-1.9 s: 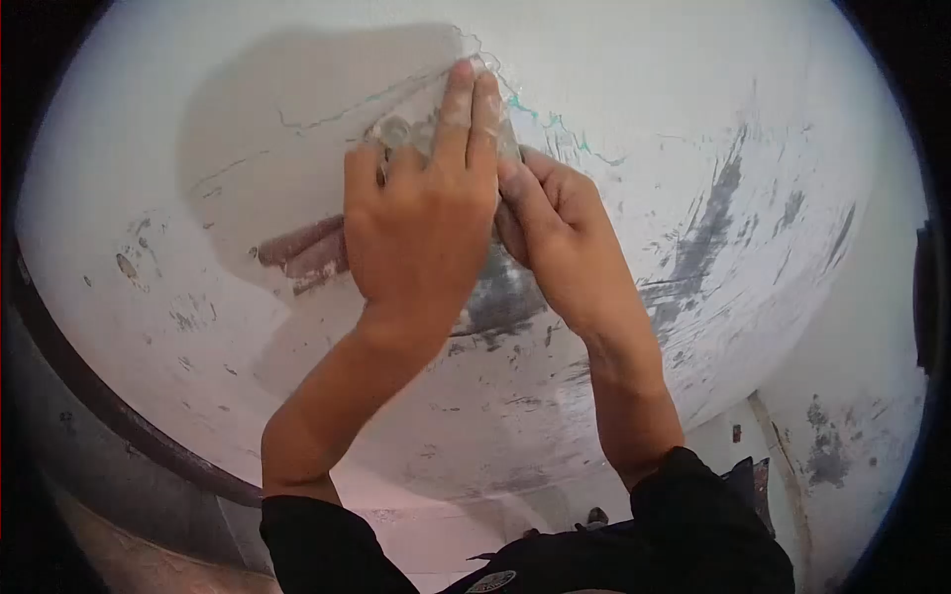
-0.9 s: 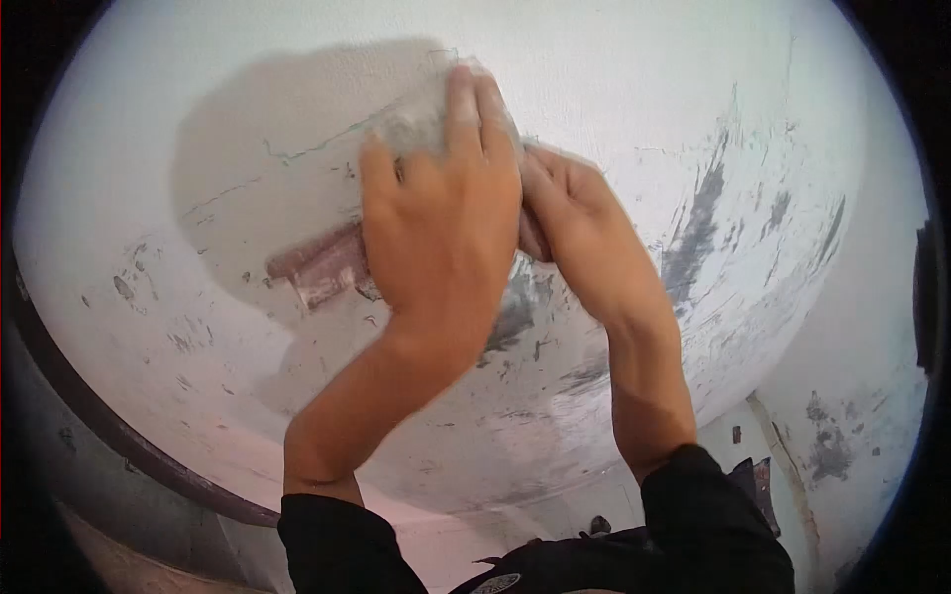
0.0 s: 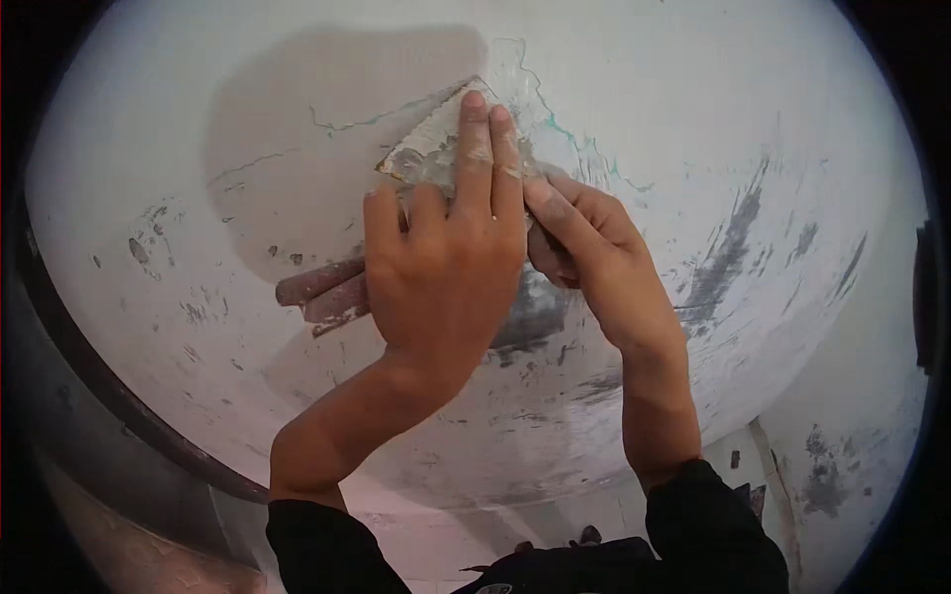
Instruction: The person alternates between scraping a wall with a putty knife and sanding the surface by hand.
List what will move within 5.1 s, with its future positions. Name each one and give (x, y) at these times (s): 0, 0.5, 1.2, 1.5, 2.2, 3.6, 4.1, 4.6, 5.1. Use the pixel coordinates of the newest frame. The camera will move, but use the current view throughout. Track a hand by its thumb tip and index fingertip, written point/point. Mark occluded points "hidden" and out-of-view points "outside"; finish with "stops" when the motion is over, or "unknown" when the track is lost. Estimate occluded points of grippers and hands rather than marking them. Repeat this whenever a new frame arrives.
metal putty knife: (468, 160) (475, 158) (488, 138) (483, 125) (480, 104) (626, 446) (655, 522) (669, 517) (626, 517)
folded reddish-brown sandpaper: (336, 291) (352, 291) (370, 257) (368, 248) (354, 227) hidden hidden hidden hidden
left hand: (474, 185)/(487, 130) (478, 172)/(490, 123) (499, 156)/(500, 100) (503, 161)/(503, 104) (502, 132)/(496, 68) (451, 582)/(445, 586) (627, 525)/(627, 524) (648, 519)/(645, 524) (594, 563)/(611, 537)
right hand: (541, 190)/(533, 246) (544, 180)/(540, 231) (555, 144)/(536, 186) (543, 144)/(524, 185) (541, 115)/(517, 160) (650, 447)/(649, 456) (685, 515)/(683, 527) (688, 547)/(696, 517) (645, 505)/(643, 504)

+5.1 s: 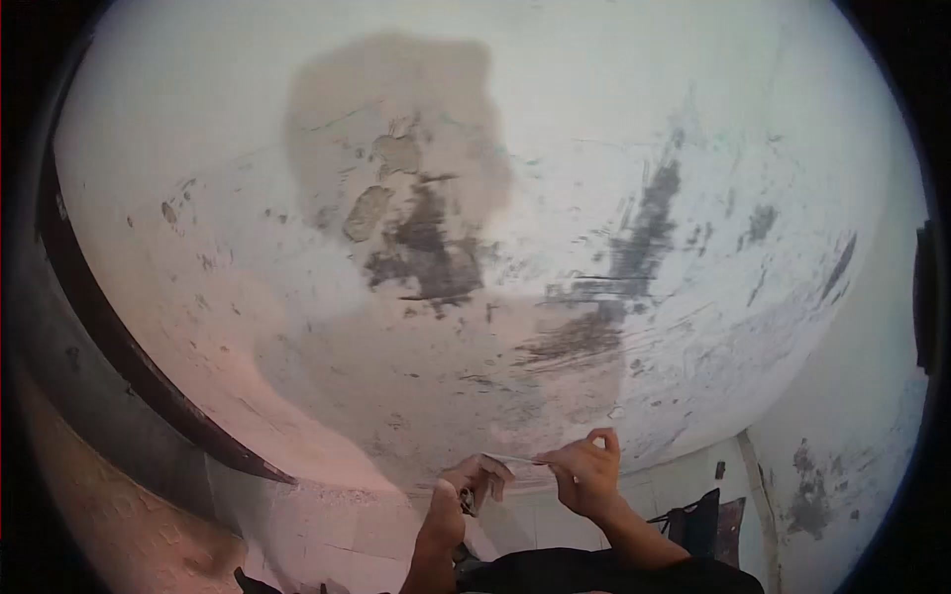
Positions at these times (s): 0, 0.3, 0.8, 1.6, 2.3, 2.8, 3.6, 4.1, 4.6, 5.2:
metal putty knife: (520, 460) (413, 333) (366, 139) (399, 127) (399, 110) (400, 93) (399, 109) (401, 125) (399, 118) (399, 97)
folded reddish-brown sandpaper: hidden (265, 371) (263, 168) (281, 150) (278, 152) (290, 142) (280, 161) (282, 170) (280, 174) (294, 158)
left hand: (467, 485)/(502, 476) (358, 378)/(331, 341) (357, 161)/(379, 132) (393, 128)/(413, 102) (381, 112)/(401, 93) (387, 105)/(400, 80) (377, 116)/(401, 92) (384, 128)/(404, 107) (382, 129)/(400, 98) (389, 107)/(405, 77)
right hand: (551, 460)/(546, 456) (449, 341)/(442, 310) (398, 148)/(404, 118) (418, 159)/(415, 108) (424, 144)/(411, 99) (433, 128)/(413, 83) (424, 147)/(413, 98) (421, 163)/(411, 113) (426, 149)/(419, 100) (419, 131)/(417, 85)

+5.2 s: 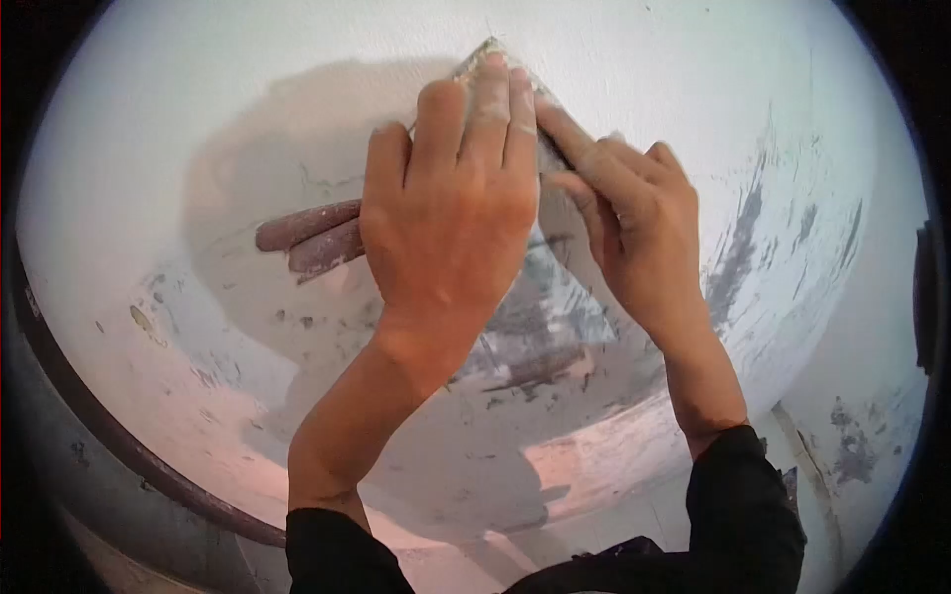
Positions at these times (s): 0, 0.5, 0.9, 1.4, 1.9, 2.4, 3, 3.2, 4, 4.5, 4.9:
metal putty knife: (505, 123) (502, 98) (511, 132) (517, 132) (520, 129) (505, 105) (612, 453) (596, 480) (567, 504) (441, 577) (459, 593)
folded reddish-brown sandpaper: (324, 238) (330, 207) (335, 266) (363, 283) (358, 276) (361, 260) hidden hidden hidden hidden hidden
left hand: (483, 140)/(511, 91) (491, 121)/(497, 69) (510, 159)/(510, 98) (505, 166)/(513, 102) (506, 149)/(514, 88) (512, 138)/(502, 77) (448, 554)/(440, 556) outside (438, 589)/(423, 586) (420, 592)/(413, 575) outside/(431, 587)
right hand: (545, 180)/(544, 105) (538, 145)/(534, 78) (553, 187)/(547, 112) (570, 183)/(554, 109) (580, 173)/(559, 104) (559, 161)/(536, 92) (639, 444)/(641, 462) (621, 460)/(630, 484) (580, 495)/(584, 522) (448, 589)/outside outside

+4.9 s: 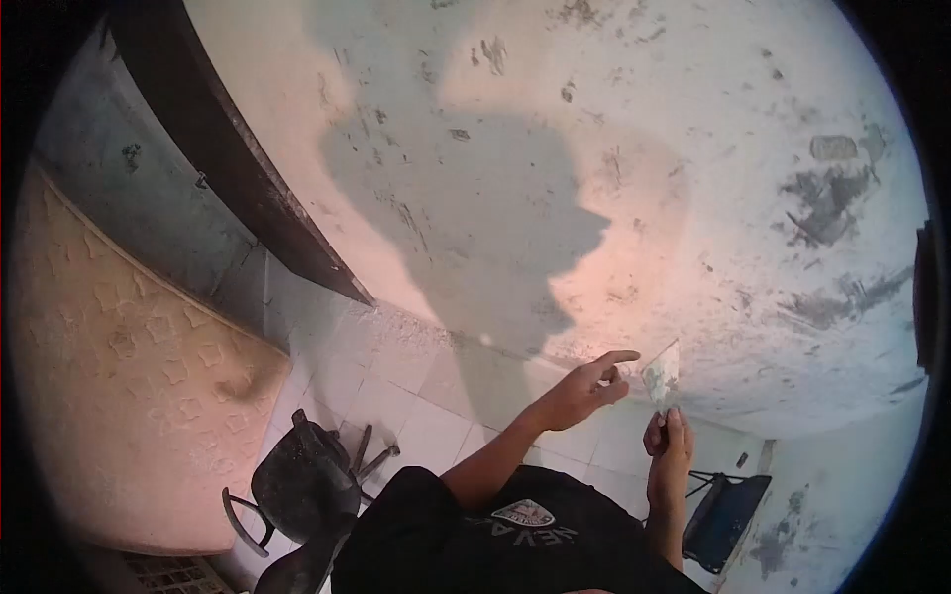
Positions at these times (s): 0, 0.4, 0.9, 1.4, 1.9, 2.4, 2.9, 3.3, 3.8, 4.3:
metal putty knife: (664, 382) (677, 444) (757, 514) (803, 396) (876, 254) (881, 216) (878, 214) (879, 209) stops
folded reddish-brown sandpaper: hidden hidden hidden hidden (875, 203) (883, 141) (886, 150) (889, 155) (887, 145) (878, 145)
left hand: (628, 385)/(636, 365) (681, 448)/(677, 450) (762, 525)/(766, 516) (806, 398)/(806, 393) (869, 257)/(883, 238) (881, 209)/(884, 207) (879, 209)/(883, 211) (881, 206)/(886, 204) stops
right hand: (676, 407)/(660, 426) (671, 481)/(672, 479) (744, 535)/(757, 514) (787, 426)/(823, 399) (861, 281)/(891, 268) (866, 244)/(894, 229) (863, 251)/(886, 231) (862, 244)/(884, 221) (864, 236)/(888, 217) (868, 240)/(887, 220)

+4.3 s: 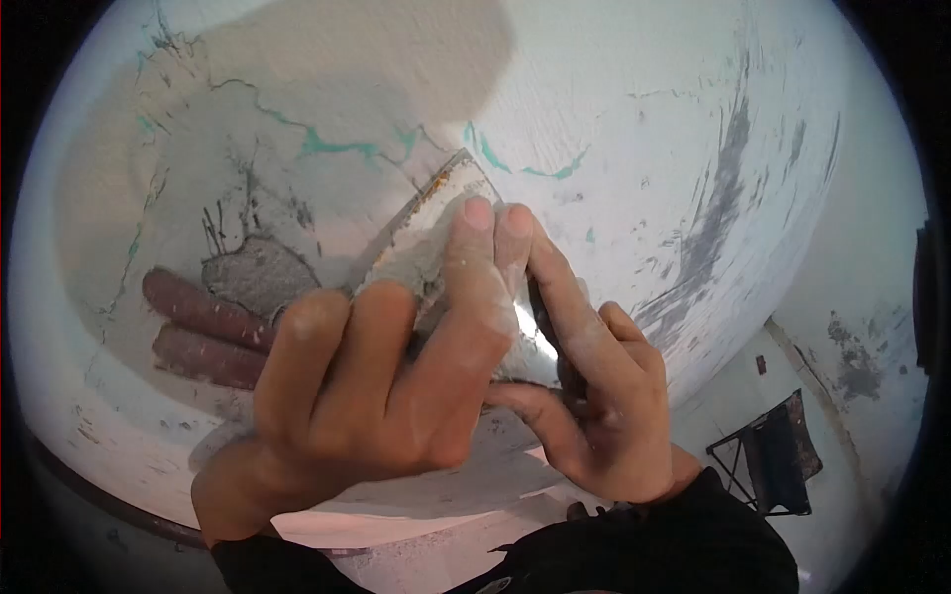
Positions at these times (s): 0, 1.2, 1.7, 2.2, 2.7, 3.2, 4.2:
metal putty knife: (465, 290) (454, 281) (459, 285) (464, 276) (467, 268) (469, 262) (297, 552)
folded reddish-brown sandpaper: (220, 334) (193, 362) (197, 354) (208, 357) (231, 411) (239, 423) (340, 560)
left hand: (448, 297)/(466, 256) (426, 284)/(455, 229) (447, 273)/(454, 233) (451, 267)/(469, 222) (444, 247)/(472, 203) (435, 219)/(463, 167) (272, 569)/(281, 563)
right hand: (487, 414)/(532, 253) (493, 397)/(522, 240) (494, 400)/(531, 234) (480, 364)/(528, 202) (522, 358)/(535, 198) (546, 341)/(535, 175) (735, 422)/(733, 412)

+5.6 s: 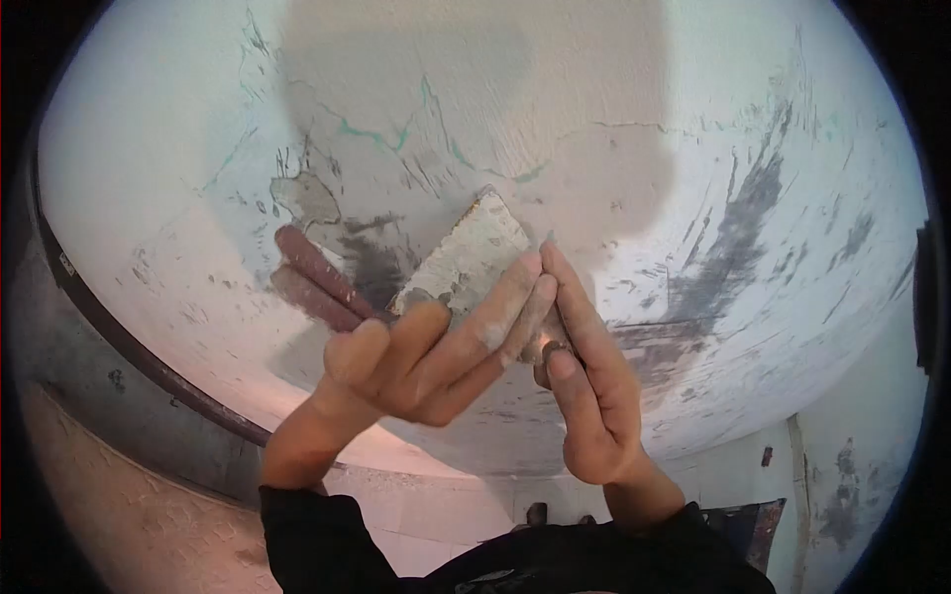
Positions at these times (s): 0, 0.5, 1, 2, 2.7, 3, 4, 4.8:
metal putty knife: (487, 282) (489, 281) (474, 296) (464, 269) (484, 273) (484, 260) (477, 257) (470, 236)
folded reddish-brown sandpaper: (322, 287) (277, 355) (433, 497) (296, 308) (346, 237) (357, 242) (337, 224) (328, 205)
left hand: (514, 343)/(515, 301) (276, 409)/(260, 328) (398, 480)/(419, 438) (462, 324)/(460, 303) (516, 290)/(523, 258) (519, 305)/(531, 257) (514, 306)/(534, 271) (510, 281)/(521, 244)
right hand: (549, 366)/(551, 265) (548, 333)/(546, 262) (543, 362)/(511, 319) (534, 327)/(501, 269) (524, 341)/(523, 318) (527, 321)/(507, 320) (513, 330)/(499, 336) (515, 312)/(502, 311)

